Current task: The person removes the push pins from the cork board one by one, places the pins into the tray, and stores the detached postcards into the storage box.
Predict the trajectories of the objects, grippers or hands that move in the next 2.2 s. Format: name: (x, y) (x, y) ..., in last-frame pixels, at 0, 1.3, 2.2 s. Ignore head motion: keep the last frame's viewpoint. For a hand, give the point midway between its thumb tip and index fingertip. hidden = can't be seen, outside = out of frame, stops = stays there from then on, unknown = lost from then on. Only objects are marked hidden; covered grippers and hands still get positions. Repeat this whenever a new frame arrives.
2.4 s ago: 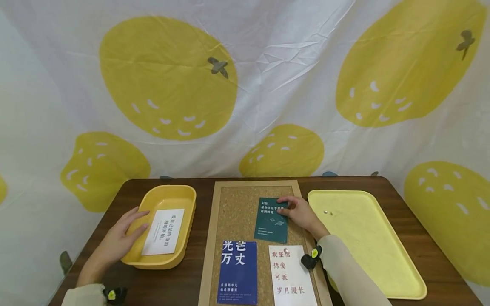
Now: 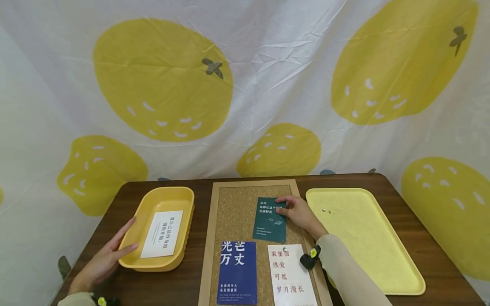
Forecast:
dark green postcard: (270, 220) (272, 215) (252, 206)
right hand: (277, 202) (280, 196) (262, 189)

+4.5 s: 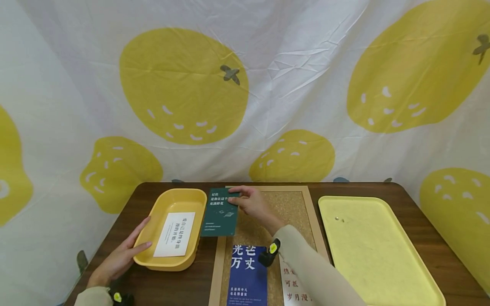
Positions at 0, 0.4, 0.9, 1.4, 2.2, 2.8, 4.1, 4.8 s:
dark green postcard: (220, 212) (212, 212) (203, 218) (192, 222) (185, 226) (182, 228) (174, 233) (173, 234)
right hand: (232, 193) (226, 193) (216, 198) (206, 202) (199, 207) (197, 209) (187, 214) (190, 211)

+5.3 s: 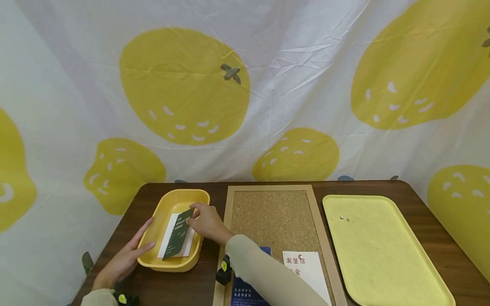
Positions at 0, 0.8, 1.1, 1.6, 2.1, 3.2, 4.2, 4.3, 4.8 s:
right hand: (195, 210) (194, 212) (193, 213) (198, 212) (208, 216) (240, 225) (253, 242) stops

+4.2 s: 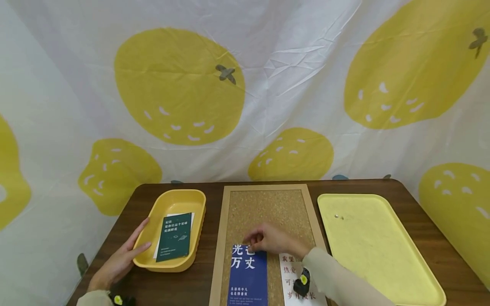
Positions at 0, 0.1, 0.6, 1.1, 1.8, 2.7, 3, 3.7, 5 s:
left hand: (160, 225) (160, 225) (160, 225) (160, 225) (160, 226) (160, 224) (160, 224) (159, 217) (222, 249)

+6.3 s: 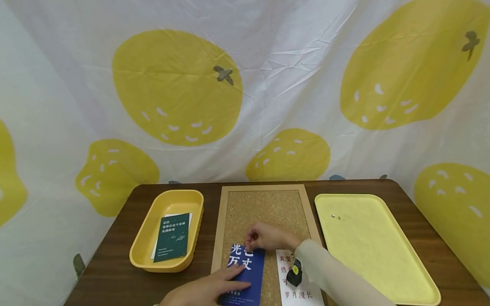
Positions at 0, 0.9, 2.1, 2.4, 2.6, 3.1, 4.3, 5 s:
small metal push pin: (248, 248) (248, 247) (248, 247) (248, 247) (248, 247) (248, 243) (275, 225) (301, 221)
right hand: (250, 243) (250, 242) (250, 242) (250, 241) (250, 240) (250, 236) (277, 219) (301, 215)

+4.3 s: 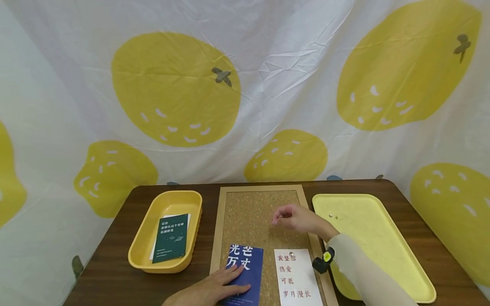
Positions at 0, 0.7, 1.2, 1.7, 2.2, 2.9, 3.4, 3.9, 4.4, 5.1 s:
small metal push pin: (273, 224) (299, 221) (316, 218) (330, 217) (335, 220) (337, 221) (336, 228) (336, 228) hidden hidden
right hand: (276, 219) (299, 215) (316, 212) (329, 212) (334, 214) (336, 217) (334, 217) (324, 216) (312, 218) (293, 223)

